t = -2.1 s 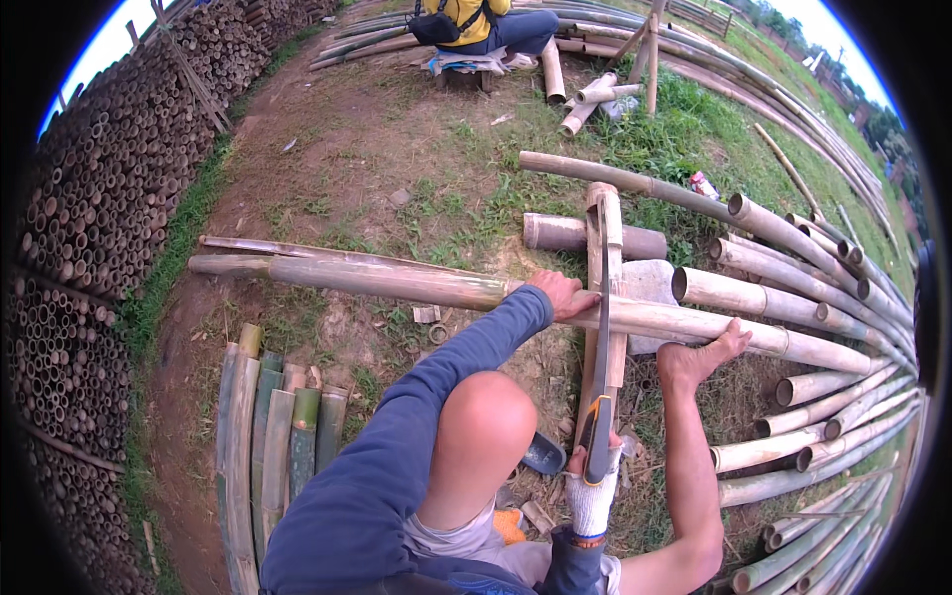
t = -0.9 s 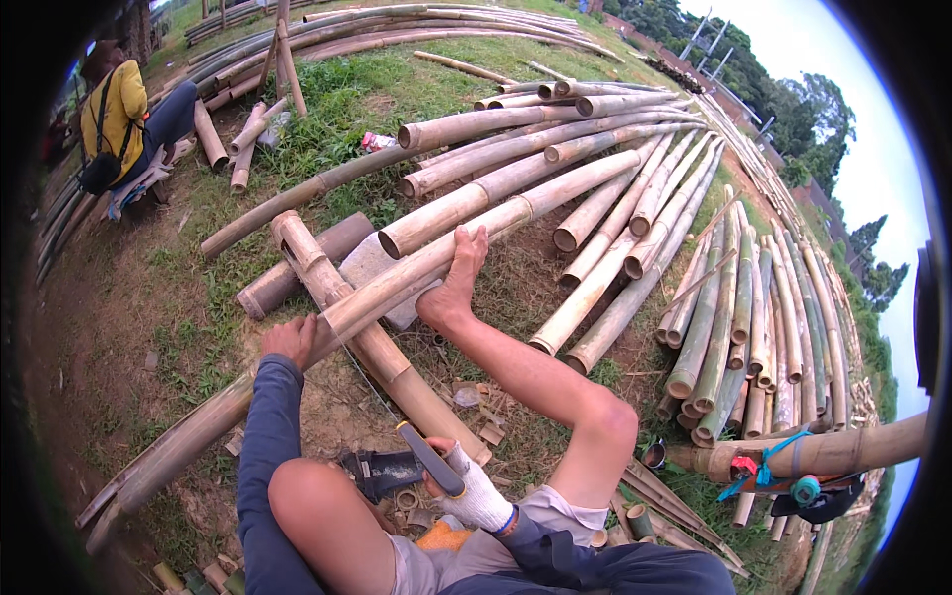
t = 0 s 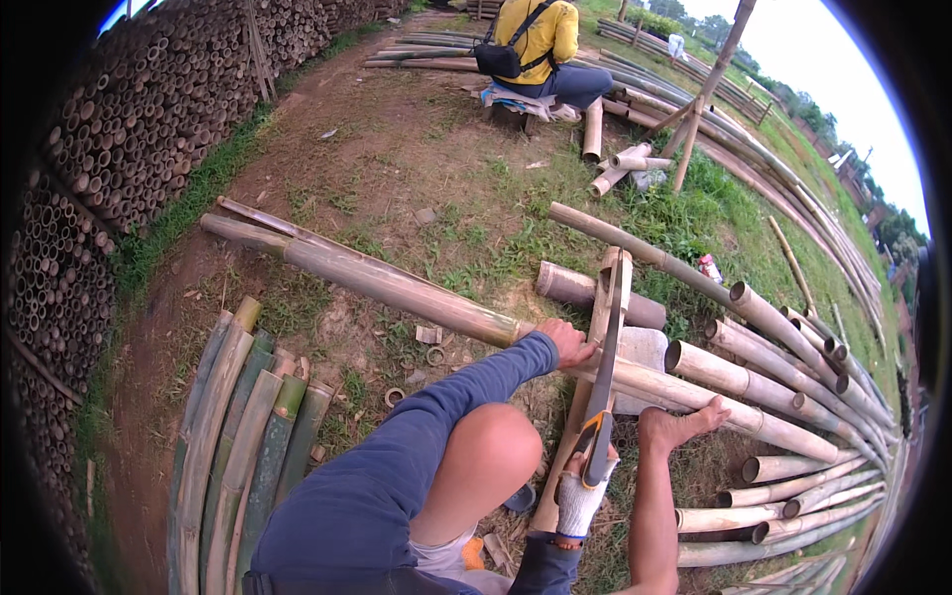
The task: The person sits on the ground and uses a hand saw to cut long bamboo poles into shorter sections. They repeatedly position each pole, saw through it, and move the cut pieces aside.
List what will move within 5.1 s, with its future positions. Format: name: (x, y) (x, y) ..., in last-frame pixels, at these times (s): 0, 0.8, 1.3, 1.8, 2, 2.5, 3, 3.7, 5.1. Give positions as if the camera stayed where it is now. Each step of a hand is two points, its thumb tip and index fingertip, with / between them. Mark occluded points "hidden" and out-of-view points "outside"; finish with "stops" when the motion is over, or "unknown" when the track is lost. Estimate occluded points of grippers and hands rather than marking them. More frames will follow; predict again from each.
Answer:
hand saw with yellow and black handle: (604, 387) (599, 393) (606, 368) (604, 382) (588, 423) (603, 375) (598, 392) (609, 379) (597, 411)
greenish bamboo pole section: (399, 290) (418, 297) (424, 298) (428, 299) (421, 297) (417, 297) (417, 295) (429, 302) (430, 302)
left hand: (595, 348)/(573, 347) (593, 343)/(571, 345) (594, 339)/(575, 340) (592, 340)/(572, 340) (592, 339)/(572, 340) (594, 339)/(575, 341) (594, 335)/(574, 336) (569, 382)/(581, 340) (567, 378)/(579, 336)
right hand: (577, 445)/(600, 434) (570, 457)/(594, 440) (580, 423)/(605, 405) (579, 433)/(606, 414) (554, 491)/(583, 472) (578, 429)/(598, 418) (569, 456)/(593, 439) (583, 424)/(614, 406) (573, 465)/(601, 443)

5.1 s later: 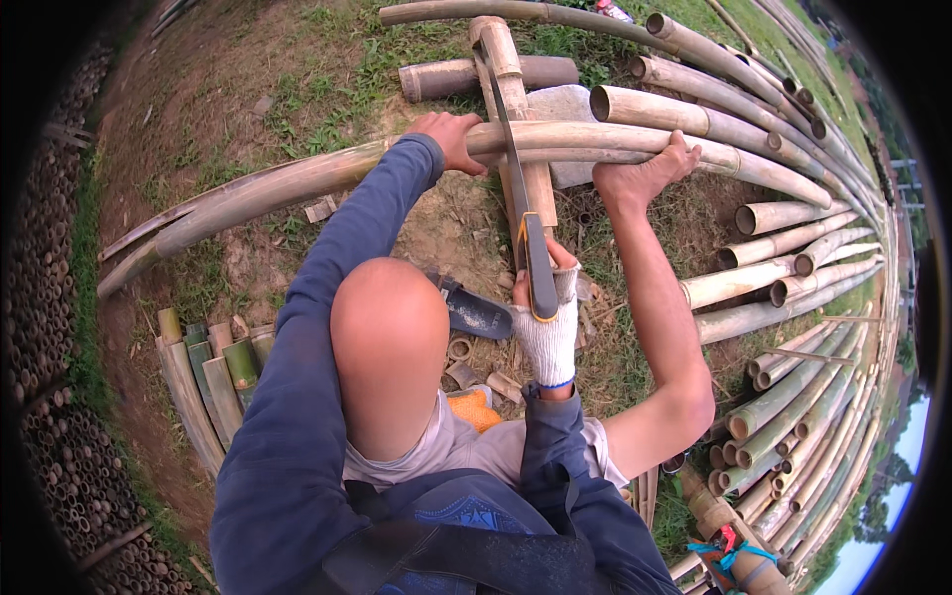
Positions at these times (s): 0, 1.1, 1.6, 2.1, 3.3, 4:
hand saw with yellow and black handle: (524, 201) (538, 247) (544, 303) (545, 304) (541, 304) (520, 202)
right hand: (526, 277)/(547, 238) (549, 330)/(569, 299) (552, 397)/(571, 367) (554, 408)/(579, 377) (544, 390)/(562, 356) (528, 266)/(544, 233)

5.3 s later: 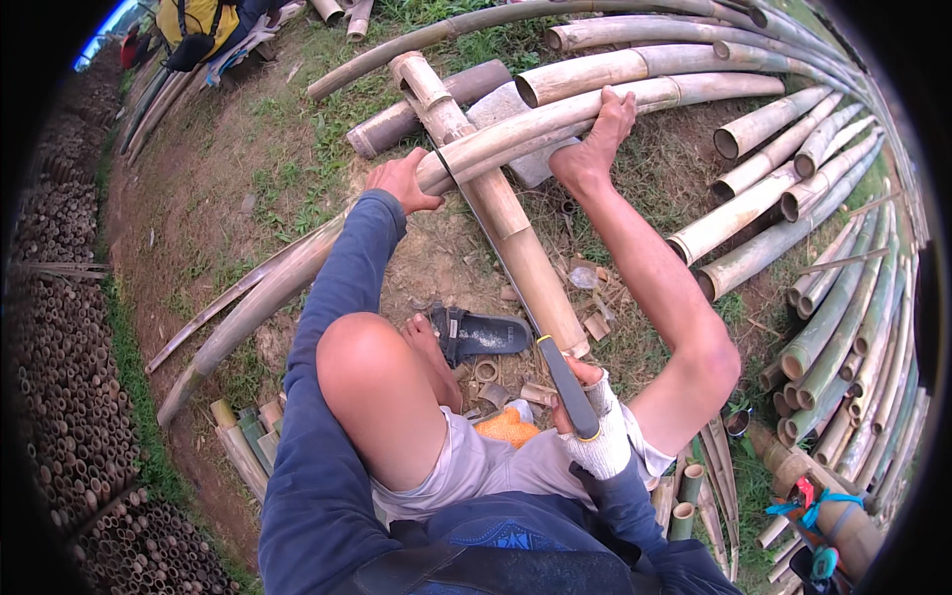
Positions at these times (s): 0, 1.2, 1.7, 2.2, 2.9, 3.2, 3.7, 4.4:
hand saw with yellow and black handle: (521, 305) (480, 221) (484, 298) (499, 332) stops
greenish bamboo pole section: (286, 280) (289, 286) (390, 263) (363, 336) (320, 353) (292, 364) (261, 368) (182, 535)
left hand: (438, 201)/(426, 158) (444, 210)/(433, 168) (442, 272)/(447, 209) (397, 353)/(443, 316) (248, 345)/(224, 346) (254, 359)/(275, 349) (253, 352)/(266, 338) (127, 543)/(128, 527)
right hand: (553, 397)/(565, 351) (510, 291)/(513, 248) (497, 401)/(488, 361) (439, 360)/(449, 280) (492, 304)/(481, 298) (500, 291)/(496, 290) (552, 145)/(586, 100) (573, 122)/(598, 96)

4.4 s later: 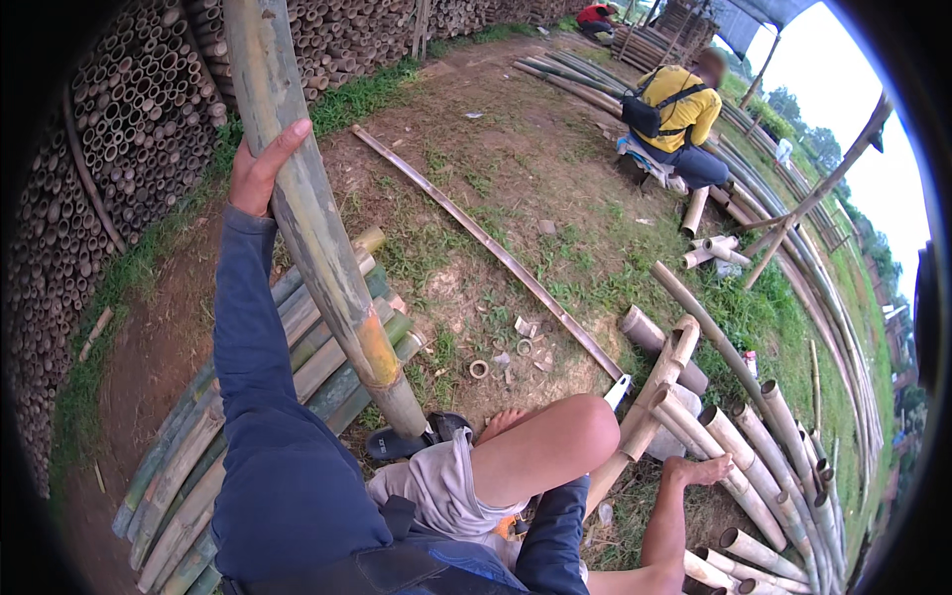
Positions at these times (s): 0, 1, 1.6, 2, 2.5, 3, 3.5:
greenish bamboo pole section: (312, 223) (315, 349) (291, 370) (302, 313) (311, 310) (254, 374) (294, 316)
left hand: (301, 123)/(297, 123) (277, 399)/(260, 351) (266, 422)/(243, 384) (318, 326)/(292, 309) (327, 339)/(304, 303) (225, 439)/(203, 403) (287, 345)/(278, 309)
right hand: (706, 451)/(726, 454) (613, 358)/(608, 348) (619, 402)/(610, 393) (604, 410)/(597, 399) (581, 404)/(581, 391) (586, 389)/(578, 380) (610, 378)/(608, 373)

